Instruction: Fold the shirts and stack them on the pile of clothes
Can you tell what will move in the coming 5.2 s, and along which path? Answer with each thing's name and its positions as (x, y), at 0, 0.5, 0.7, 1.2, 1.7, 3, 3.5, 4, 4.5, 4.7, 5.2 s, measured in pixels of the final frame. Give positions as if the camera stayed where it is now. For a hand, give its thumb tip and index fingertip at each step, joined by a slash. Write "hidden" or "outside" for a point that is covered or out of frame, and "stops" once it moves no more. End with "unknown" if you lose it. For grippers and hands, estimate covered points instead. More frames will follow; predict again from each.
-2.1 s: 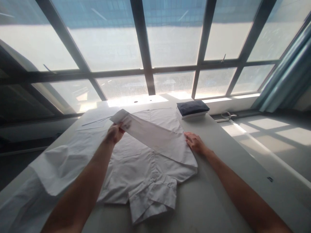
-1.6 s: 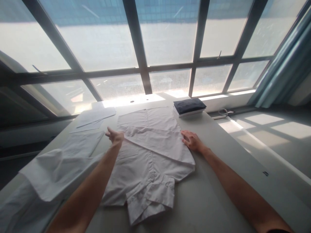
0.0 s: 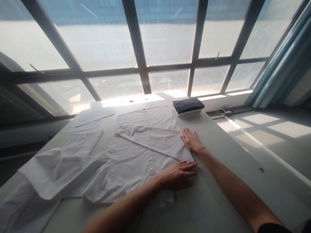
left hand: (192, 187)/(199, 176) (190, 178)/(194, 163) (191, 184)/(198, 170) (193, 188)/(197, 185) (197, 195)/(204, 183) (140, 127)/(138, 122) (156, 134)/(155, 127) (160, 138)/(160, 131) unknown
right hand: (182, 137)/(180, 130) (179, 138)/(176, 131) (175, 143)/(172, 136) (183, 137)/(181, 130) (182, 136)/(180, 130) (174, 145)/(175, 136) (174, 145)/(174, 136) (185, 136)/(186, 130) (183, 136)/(182, 132) (184, 135)/(184, 131) (171, 146)/(171, 136)

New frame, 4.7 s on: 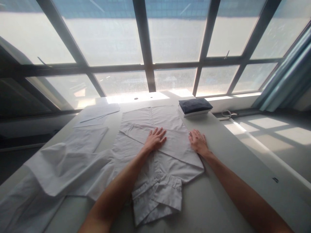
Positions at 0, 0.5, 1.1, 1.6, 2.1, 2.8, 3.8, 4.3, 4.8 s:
left hand: (166, 138)/(166, 130) (165, 138)/(166, 130) (165, 138)/(166, 130) (166, 138)/(166, 130) (166, 137)/(166, 130) (156, 134)/(156, 127) (161, 142)/(161, 135) unknown
right hand: (190, 136)/(190, 132) (177, 147)/(177, 137) (189, 136)/(189, 130) (184, 160)/(179, 148) (176, 147)/(177, 136) (181, 139)/(185, 131) (182, 139)/(184, 132) (194, 133)/(195, 128) (191, 134)/(192, 130)

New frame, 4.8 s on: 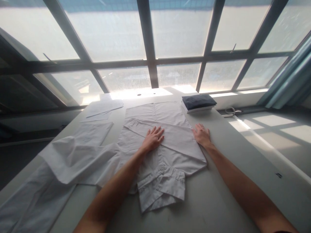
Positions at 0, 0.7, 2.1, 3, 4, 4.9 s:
right hand: (194, 130)/(195, 126) (180, 138)/(179, 130) (182, 161)/(177, 150) (188, 132)/(190, 127) (181, 139)/(182, 131) (189, 134)/(190, 128)

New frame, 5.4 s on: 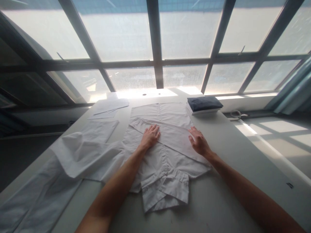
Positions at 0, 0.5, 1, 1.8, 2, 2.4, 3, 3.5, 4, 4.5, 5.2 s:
right hand: (190, 136)/(188, 130) (188, 155)/(182, 147) (188, 150)/(187, 139) (180, 134)/(181, 127) (182, 133)/(184, 126) (181, 145)/(180, 136) unknown

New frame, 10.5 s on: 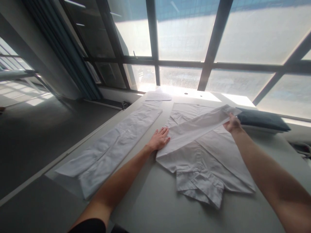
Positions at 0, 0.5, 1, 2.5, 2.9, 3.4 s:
left hand: (169, 138)/(169, 130) (178, 146)/(180, 137) (178, 147)/(181, 138) (162, 127)/(164, 127) (172, 138)/(174, 131) (169, 150)/(173, 141)

